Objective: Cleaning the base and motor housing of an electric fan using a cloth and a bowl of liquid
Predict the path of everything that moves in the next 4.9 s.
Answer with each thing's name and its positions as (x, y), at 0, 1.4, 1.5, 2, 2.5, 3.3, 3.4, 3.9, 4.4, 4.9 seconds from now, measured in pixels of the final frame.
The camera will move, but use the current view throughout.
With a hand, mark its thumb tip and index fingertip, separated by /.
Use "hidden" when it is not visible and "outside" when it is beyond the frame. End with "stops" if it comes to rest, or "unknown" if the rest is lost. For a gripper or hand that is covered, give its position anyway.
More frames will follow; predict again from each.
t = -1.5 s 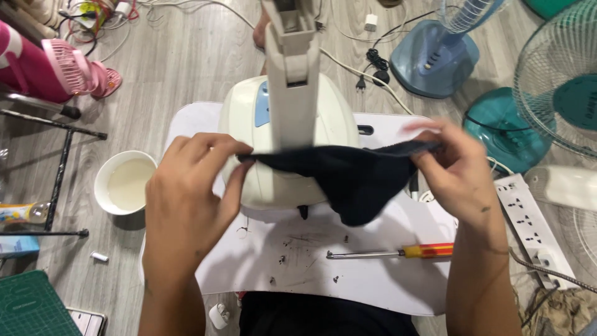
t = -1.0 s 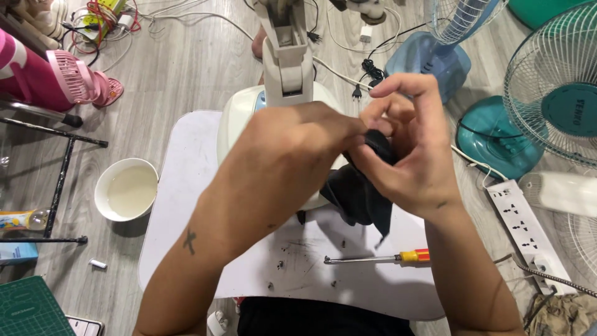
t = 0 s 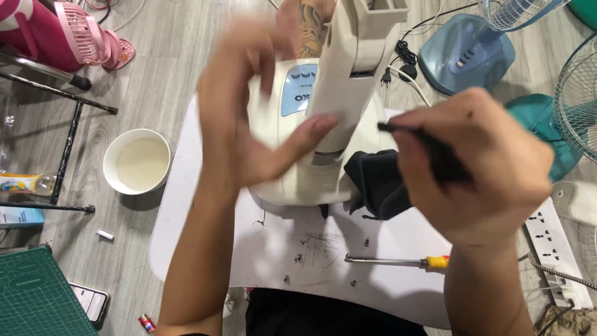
black cloth: (387, 177) (396, 168) (394, 171) (393, 164) (387, 167) (382, 171) (376, 170) (383, 171) (384, 170) (390, 169)
cream Senko electric fan: (331, 112) (347, 101) (346, 101) (346, 101) (348, 98) (348, 98) (346, 97) (344, 100) (345, 100) (347, 94)
left hand: (332, 108)/(289, 50) (397, 91)/(320, 24) (406, 92)/(321, 26) (401, 88)/(323, 15) (402, 85)/(325, 15) (395, 84)/(319, 18) (389, 85)/(322, 18) (380, 95)/(322, 20) (384, 95)/(320, 16) (390, 82)/(319, 21)
right hand: (398, 127)/(406, 121) (404, 88)/(411, 81) (401, 94)/(407, 85) (410, 94)/(421, 69) (407, 84)/(421, 74) (410, 76)/(418, 69) (404, 81)/(414, 76) (394, 79)/(395, 80) (392, 81)/(397, 74) (401, 87)/(416, 83)

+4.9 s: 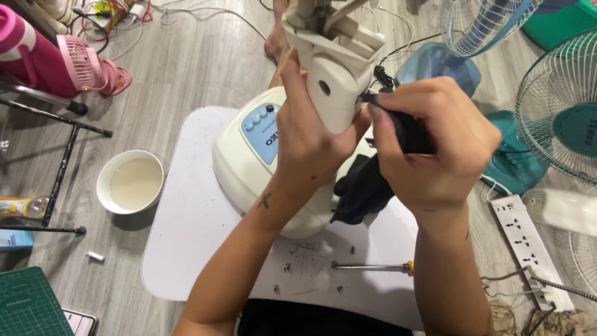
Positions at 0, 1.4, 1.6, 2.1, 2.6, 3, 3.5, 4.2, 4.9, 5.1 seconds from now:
black cloth: (368, 179) (353, 178) (374, 168) (380, 166) (395, 98) (364, 159) (351, 130) (400, 188) (385, 199) (385, 199)
cream Senko electric fan: (328, 112) (335, 119) (341, 122) (313, 110) (306, 109) (310, 115) (300, 112) (307, 141) stops
metal screwdriver shaft: (369, 267) (369, 267) (369, 267) (369, 267) (369, 267) (369, 267) (369, 267) (369, 267) (369, 267) (395, 265)
red and yellow screwdriver handle: (410, 268) (410, 268) (410, 268) (410, 268) (410, 268) (410, 268) (410, 268) (410, 268) (426, 260) (436, 269)
left hand: (367, 101)/(299, 50) (367, 126)/(304, 75) (380, 128)/(309, 80) (364, 99)/(277, 90) (348, 115)/(334, 84) (357, 115)/(340, 77) (331, 111)/(322, 86) (391, 196)/(388, 170) (343, 207)/(350, 176) (392, 290)/(397, 259)
right hand: (374, 106)/(385, 102) (375, 86)/(377, 71) (406, 89)/(415, 83) (437, 67)/(460, 60) (363, 64)/(366, 44) (369, 57)/(396, 84) (329, 102)/(352, 132) (395, 173)/(402, 163) (396, 282)/(393, 260) (411, 286)/(395, 265)

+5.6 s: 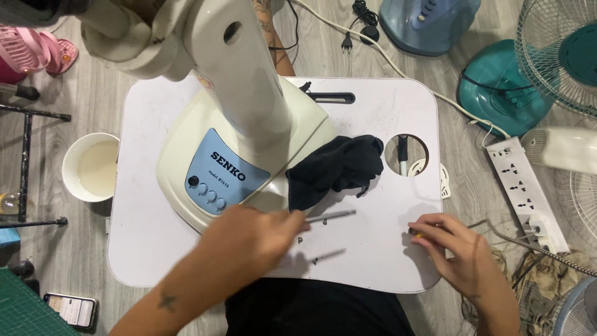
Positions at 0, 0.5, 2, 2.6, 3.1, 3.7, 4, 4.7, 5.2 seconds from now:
black cloth: (336, 168) (336, 168) (344, 169) (362, 164) (352, 165) (330, 171) (325, 166) (307, 121) (289, 69)
metal screwdriver shaft: (326, 217) (362, 194) hidden hidden hidden hidden hidden hidden hidden
red and yellow screwdriver handle: (424, 237) (362, 223) stops
left hand: (298, 241)/(303, 225) (342, 220)/(348, 206) (330, 182)/(341, 139) (365, 126)/(370, 111) (338, 154)/(344, 137) (327, 160)/(332, 138) (329, 142)/(331, 124) (285, 105)/(293, 72) (258, 100)/(294, 76)
right hand: (418, 246)/(412, 229) (360, 203)/(346, 192) (366, 183)/(371, 159) (413, 168)/(406, 145) (366, 175)/(357, 135) (379, 200)/(349, 170) (333, 160)/(338, 152) (293, 142)/(289, 68) (273, 81)/(248, 24)

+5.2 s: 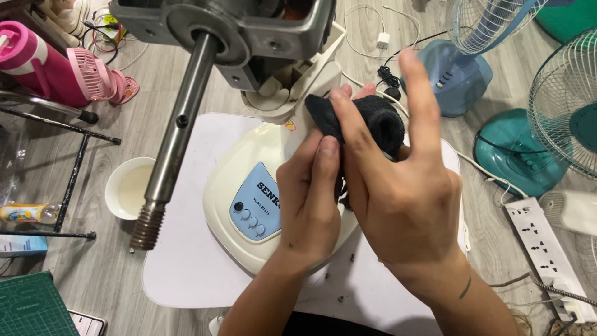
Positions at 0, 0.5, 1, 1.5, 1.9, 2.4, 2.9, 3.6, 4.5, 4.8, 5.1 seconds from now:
black cloth: (359, 123) (333, 151) (330, 137) (327, 149) (322, 149) (324, 155) (301, 143) (340, 167) (321, 166) (305, 168) (330, 163)
cream Senko electric fan: (285, 126) (285, 126) (293, 123) (293, 125) (291, 126) (293, 124) (290, 116) (305, 123) (300, 118) (297, 118) (301, 121)
left hand: (331, 146)/(357, 128) (273, 141)/(265, 140) (330, 139)/(304, 93) (330, 142)/(311, 99) (325, 136)/(313, 102) (330, 138)/(305, 99) (313, 137)/(302, 98) (346, 149)/(313, 87) (338, 146)/(316, 129) (334, 146)/(315, 130) (340, 141)/(314, 98)
right hand: (343, 131)/(334, 89) (364, 108)/(342, 66) (359, 108)/(347, 67) (342, 131)/(327, 96) (333, 139)/(324, 102) (330, 135)/(321, 116) (308, 150)/(300, 117) (358, 119)/(354, 99) (326, 130)/(315, 110) (311, 127)/(307, 106) (348, 124)/(342, 100)

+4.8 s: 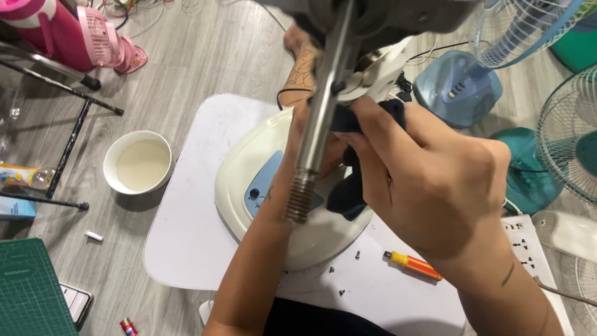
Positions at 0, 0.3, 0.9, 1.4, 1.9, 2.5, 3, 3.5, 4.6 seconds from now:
black cloth: (350, 154) (376, 152) (376, 121) (379, 103) (378, 119) (367, 123) (376, 139) (380, 153) (390, 144)
cream Senko electric fan: (331, 107) (332, 111) (315, 120) (309, 116) (308, 115) (310, 115) (329, 114) (331, 116) (343, 103)
left hand: (367, 139)/(350, 122) (368, 136)/(351, 90) (344, 132)/(334, 97) (336, 119)/(325, 88) (341, 124)/(333, 102) (349, 131)/(338, 99) (362, 129)/(351, 105) (363, 136)/(353, 110) (372, 133)/(356, 80)
right hand: (362, 114)/(364, 92) (399, 115)/(399, 91) (394, 101)/(404, 68) (390, 104)/(402, 67) (384, 120)/(378, 102) (382, 124)/(376, 100) (382, 121)/(382, 100) (401, 127)/(397, 99) (410, 117)/(428, 72)

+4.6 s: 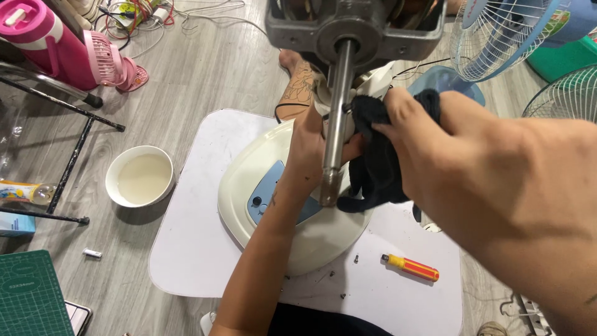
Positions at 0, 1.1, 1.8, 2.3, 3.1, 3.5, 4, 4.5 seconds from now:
black cloth: (378, 154) (377, 151) (370, 167) (381, 167) (381, 149) (372, 160) (402, 132) (367, 166)
cream Senko electric fan: (334, 117) (332, 115) (335, 117) (331, 129) (328, 135) (325, 134) (332, 131) (329, 125)
left hand: (362, 144)/(345, 95) (360, 142)/(339, 107) (359, 150)/(345, 100) (360, 144)/(346, 105) (364, 144)/(341, 110) (358, 147)/(338, 110) (366, 143)/(348, 110) (358, 146)/(348, 117)
right hand: (394, 129)/(409, 88) (409, 113)/(409, 79) (386, 143)/(411, 109) (400, 135)/(420, 111) (412, 94)/(417, 67) (398, 113)/(402, 97) (457, 127)/(464, 127) (371, 135)/(389, 152)

